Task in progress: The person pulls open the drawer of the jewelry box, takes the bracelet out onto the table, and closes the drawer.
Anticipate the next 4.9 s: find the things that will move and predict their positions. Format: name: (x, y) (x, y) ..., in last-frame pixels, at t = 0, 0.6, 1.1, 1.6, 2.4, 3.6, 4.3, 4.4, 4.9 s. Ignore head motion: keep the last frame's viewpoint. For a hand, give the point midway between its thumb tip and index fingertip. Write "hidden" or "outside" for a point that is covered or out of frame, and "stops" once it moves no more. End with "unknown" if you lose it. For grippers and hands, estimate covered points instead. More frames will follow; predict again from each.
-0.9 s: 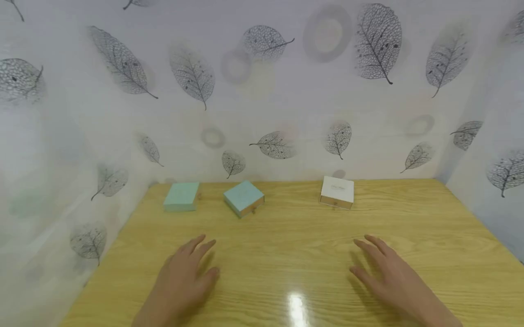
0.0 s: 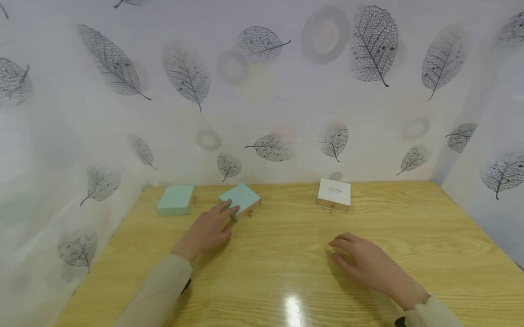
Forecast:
light blue jewelry box with drawer: (241, 200) (244, 227) (244, 233) (255, 244) (263, 251) (268, 254) stops
left hand: (233, 218) (249, 230) (247, 238) (258, 251) (261, 258) (269, 260) stops
right hand: (330, 252) (319, 242) (298, 237) (285, 243) (281, 248) (287, 250) (290, 249) (291, 249) (294, 249)

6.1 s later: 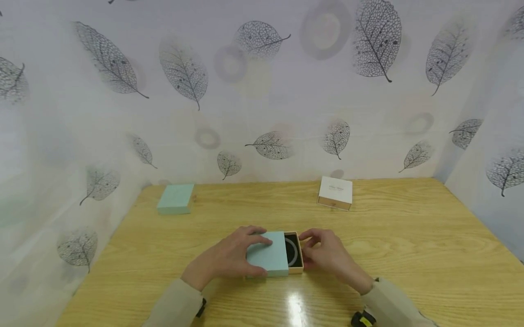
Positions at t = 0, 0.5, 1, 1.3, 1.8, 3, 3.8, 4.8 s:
pale translucent bangle bracelet: (292, 252) (293, 252) (294, 252) (294, 251) (294, 252) (297, 252) (300, 252) (305, 251)
right hand: (301, 247) (303, 247) (307, 248) (309, 248) (311, 248) (315, 247) (319, 248) (325, 248)

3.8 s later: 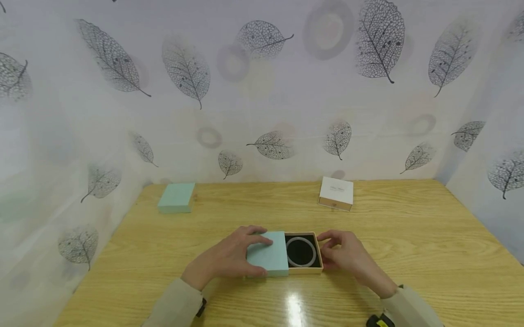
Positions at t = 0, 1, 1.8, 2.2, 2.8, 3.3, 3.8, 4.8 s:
right hand: (320, 248) (326, 248) (329, 247) (330, 240) (310, 238) (306, 243) (308, 242) (313, 237)

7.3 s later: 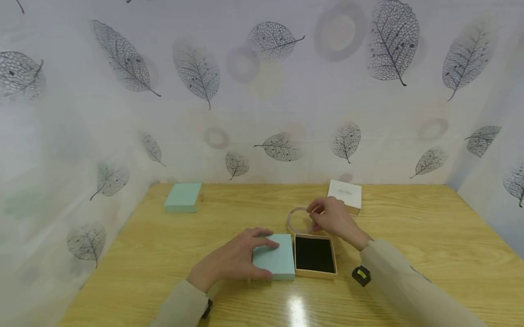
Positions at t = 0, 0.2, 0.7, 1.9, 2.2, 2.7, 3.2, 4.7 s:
pale translucent bangle bracelet: (301, 222) (299, 220) (297, 218) (292, 201) stops
right hand: (310, 215) (308, 213) (305, 213) (299, 203) (301, 202) (309, 208) (332, 242) (325, 250)

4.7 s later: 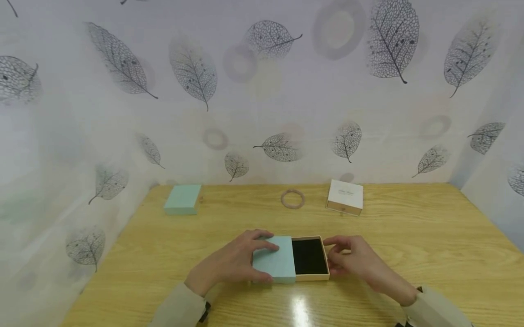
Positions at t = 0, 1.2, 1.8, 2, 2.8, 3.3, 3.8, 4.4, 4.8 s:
light blue jewelry box with drawer: (285, 259) (283, 259) (280, 259) (279, 259) (277, 259) stops
right hand: (326, 251) (317, 253) (309, 253) (307, 253) (300, 252) stops

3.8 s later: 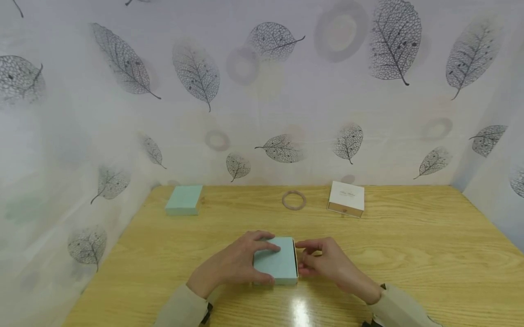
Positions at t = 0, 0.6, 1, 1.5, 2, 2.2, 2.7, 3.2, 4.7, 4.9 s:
light blue jewelry box with drawer: (276, 260) (275, 260) (275, 261) (275, 258) (271, 243) (269, 233) (268, 218) (268, 214) (268, 198) (265, 196)
left hand: (277, 266) (277, 267) (277, 269) (277, 269) (272, 251) (271, 241) (269, 224) (268, 220) (274, 203) (298, 204)
right hand: (298, 254) (297, 254) (299, 255) (314, 257) (327, 255) (330, 254) (336, 253) (334, 251) (344, 247) (350, 247)

